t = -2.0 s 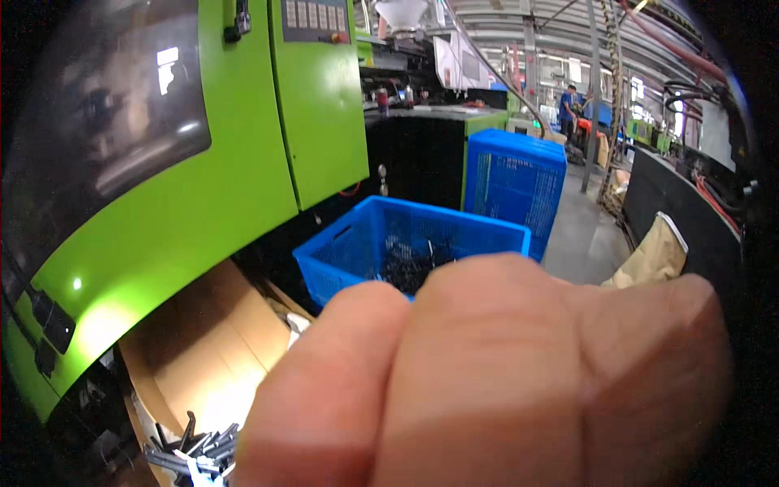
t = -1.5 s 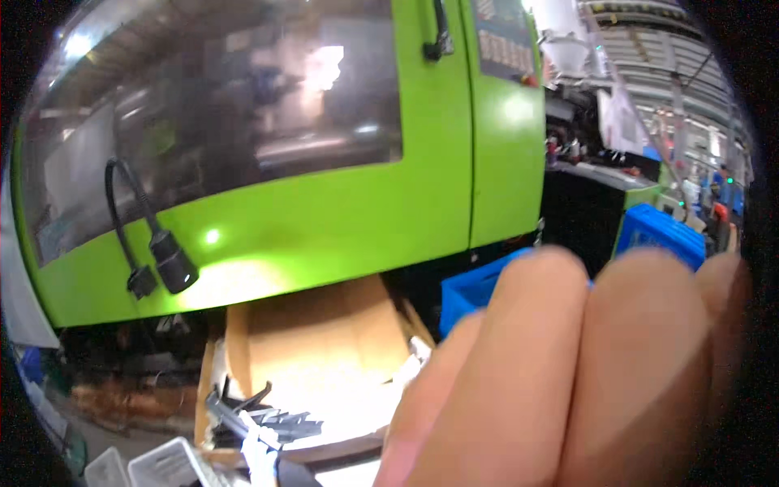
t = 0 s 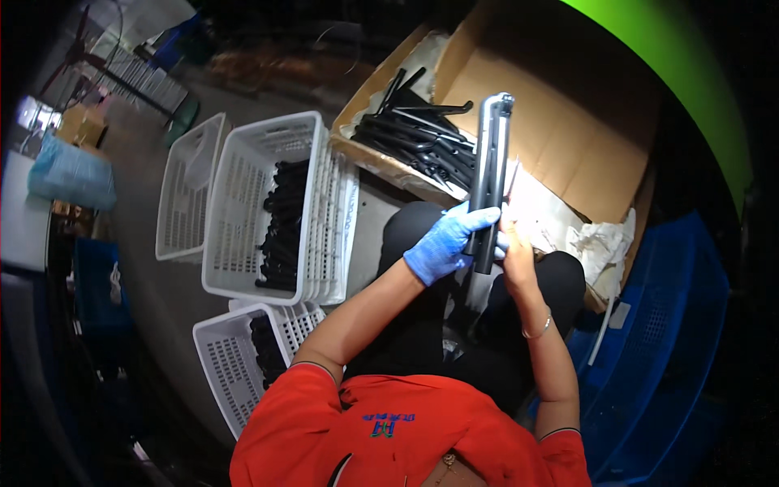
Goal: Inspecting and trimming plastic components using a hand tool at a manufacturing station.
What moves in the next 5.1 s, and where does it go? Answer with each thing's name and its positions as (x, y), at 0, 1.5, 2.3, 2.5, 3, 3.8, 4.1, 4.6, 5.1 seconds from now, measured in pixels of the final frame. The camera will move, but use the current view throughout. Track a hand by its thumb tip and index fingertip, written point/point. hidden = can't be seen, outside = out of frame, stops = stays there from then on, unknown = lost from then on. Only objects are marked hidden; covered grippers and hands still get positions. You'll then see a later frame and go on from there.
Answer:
bundle of black plastic tubes: (489, 183) (372, 115) (355, 127) stops
black plastic tube with bent end: (428, 110) (428, 110) (504, 111) (533, 130) (555, 158) (526, 132) (524, 127) (515, 123) (505, 129)
red utility knife: (511, 189) (573, 161) (576, 154) (578, 152) (584, 155) (548, 125) (550, 125) (555, 126) (566, 114)
left hand: (493, 211)/(501, 209) (377, 126)/(365, 112) (467, 134)/(463, 127) (510, 172)/(508, 169) (531, 207)/(532, 188) (503, 170)/(513, 178) (502, 168)/(510, 178) (502, 175)/(505, 175) (479, 170)/(482, 171)
right hand: (508, 215)/(490, 222) (573, 170)/(566, 162) (568, 158)/(562, 157) (567, 150)/(558, 143) (574, 152)/(561, 136) (532, 131)/(526, 118) (533, 130)/(527, 115) (555, 131)/(542, 123) (572, 128)/(560, 127)

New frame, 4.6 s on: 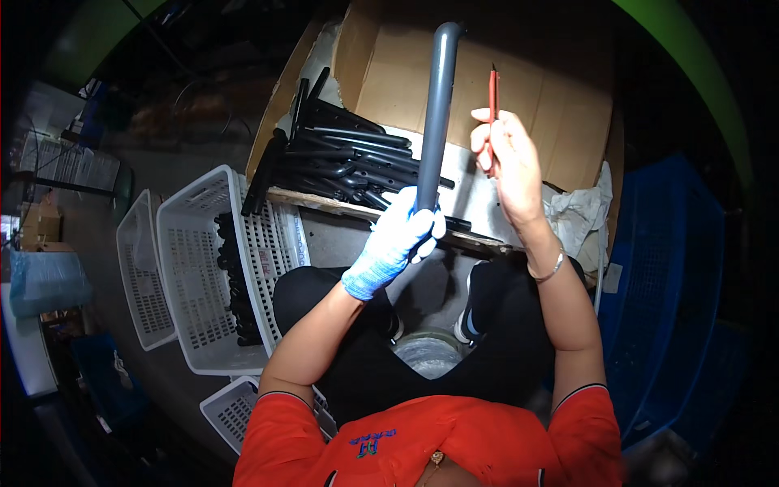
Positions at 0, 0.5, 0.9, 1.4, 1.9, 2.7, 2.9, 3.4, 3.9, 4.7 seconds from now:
black plastic tube with bent end: (436, 125) (425, 138) (437, 139) (439, 142) (437, 143) (429, 139) (422, 131) (410, 124) (390, 119) (468, 149)
red utility knife: (493, 116) (505, 95) (516, 95) (507, 98) (497, 108) (459, 146) (441, 162) (424, 183) (428, 195) (538, 92)
left hand: (432, 209)/(439, 198) (399, 212)/(410, 196) (396, 211)/(409, 193) (397, 212)/(403, 191) (396, 212)/(400, 191) (392, 206)/(400, 185) (385, 200)/(398, 179) (379, 194)/(394, 172) (394, 208)/(390, 172) (424, 220)/(435, 202)
right hand: (493, 124)/(474, 115) (517, 115)/(500, 116) (530, 111)/(520, 113) (522, 112)/(523, 121) (515, 119)/(516, 130) (481, 153)/(483, 157) (465, 167)/(466, 169) (445, 188)/(453, 192) (440, 202)/(440, 199) (521, 103)/(518, 98)

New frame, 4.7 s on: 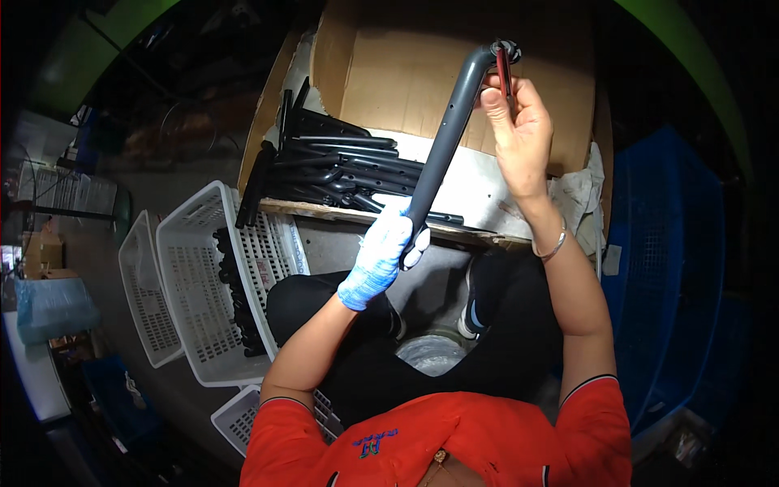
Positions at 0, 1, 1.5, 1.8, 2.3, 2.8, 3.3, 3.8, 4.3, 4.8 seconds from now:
black plastic tube with bent end: (446, 142) (431, 143) (427, 141) (421, 139) (404, 131) (374, 130) (362, 126) (425, 134) (463, 148) (454, 146)
red utility knife: (504, 77) (494, 79) (480, 99) (462, 115) (432, 147) (402, 184) (421, 209) (467, 119) (537, 81) (523, 92)
left hand: (405, 217)/(417, 198) (389, 207)/(415, 211) (387, 206)/(411, 210) (385, 204)/(407, 208) (380, 199)/(401, 199) (361, 196)/(384, 187) (356, 192)/(379, 184) (399, 208)/(423, 207) (420, 219)/(440, 225) (429, 226)/(428, 210)
right hand: (487, 90)/(486, 86) (510, 88)/(516, 98) (494, 103)/(505, 119) (478, 116)/(490, 130) (450, 147)/(456, 151) (422, 181)/(429, 180) (419, 216)/(426, 204) (425, 138)/(424, 116) (506, 68)/(488, 62) (487, 84)/(473, 79)

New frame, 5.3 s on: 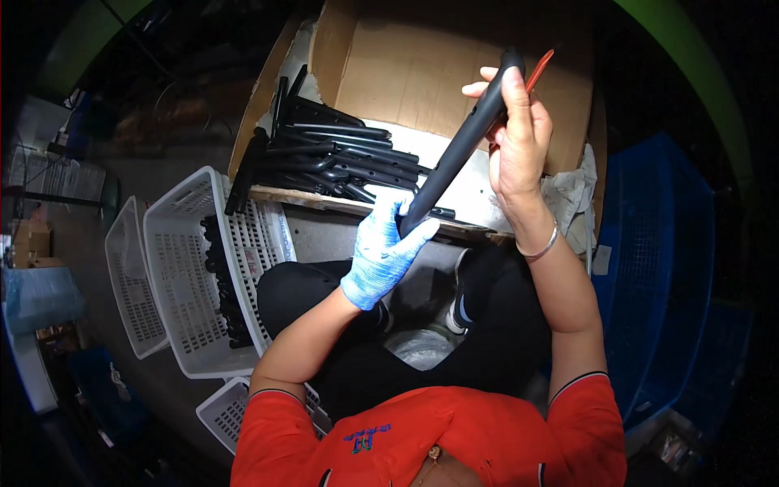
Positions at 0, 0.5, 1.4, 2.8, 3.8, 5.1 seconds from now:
black plastic tube with bent end: (463, 144) (444, 135) hidden (424, 130) (422, 128) (419, 125)
red utility knife: (534, 77) (500, 75) (492, 91) (489, 94) (478, 103) (471, 104)
left hand: (431, 226)/(407, 209) (408, 217)/(406, 192) unknown
right hand: (518, 77)/(481, 72) (499, 87)/(478, 73) (505, 101)/(510, 108) (496, 105)/(503, 115) (492, 111)/(497, 115) (488, 110)/(493, 113)

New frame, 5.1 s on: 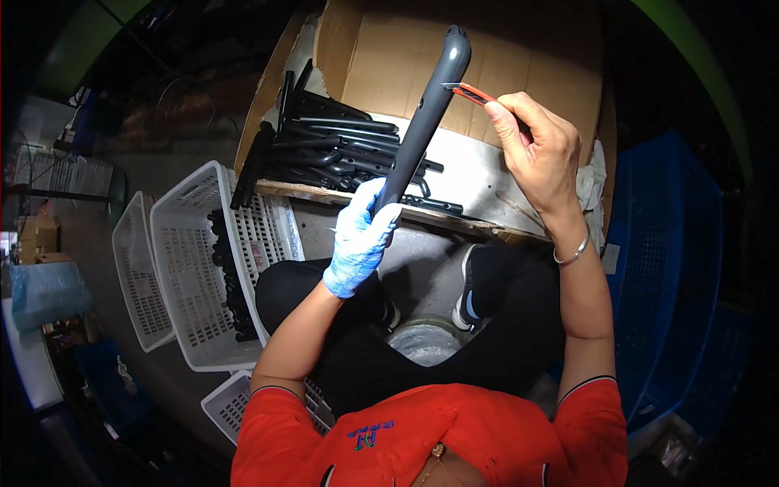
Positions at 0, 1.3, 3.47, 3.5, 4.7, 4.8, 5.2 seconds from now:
black plastic tube with bent end: (425, 119) (343, 113) (411, 110) (408, 111) (361, 116) stops
red utility knife: (477, 97) (407, 183) (435, 172) (435, 168) (407, 185) stops
left hand: (398, 205)/(393, 184) (333, 179)/(357, 166) (417, 193)/(413, 172) (416, 194)/(413, 173) (396, 185)/(383, 161) stops
right hand: (495, 104)/(500, 107) (423, 187)/(419, 177) (409, 188)/(402, 168) (409, 184)/(403, 164) (425, 195)/(405, 175) stops

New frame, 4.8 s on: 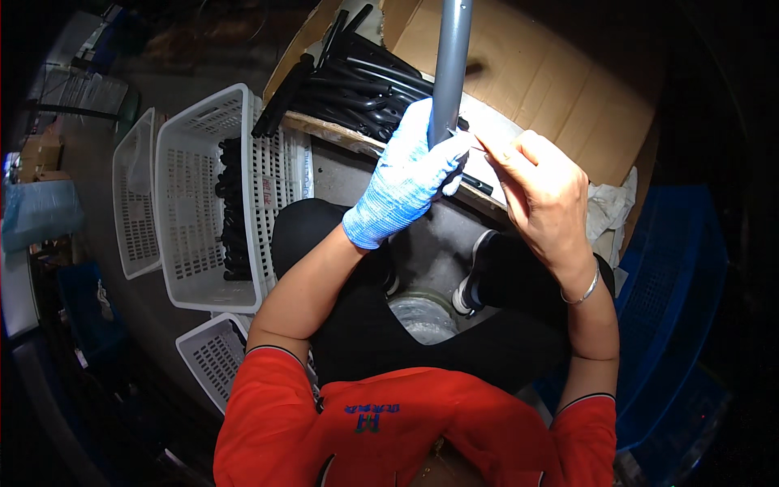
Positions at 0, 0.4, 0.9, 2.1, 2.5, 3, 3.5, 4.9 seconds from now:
red utility knife: (482, 147) (478, 147) (478, 148) (474, 151) (479, 150) (476, 149) (481, 142) (487, 129)
left hand: (471, 142)/(456, 115) (469, 139)/(453, 114) (467, 138)/(454, 120) (462, 143)/(452, 124) (467, 140)/(455, 121) (465, 142)/(452, 122) (466, 140)/(456, 121) (494, 179)/(458, 102)
right hand: (497, 163)/(483, 135) (495, 164)/(481, 136) (498, 167)/(481, 139) (501, 171)/(479, 141) (498, 166)/(482, 137) (500, 168)/(477, 138) (486, 160)/(478, 127) (460, 144)/(454, 126)

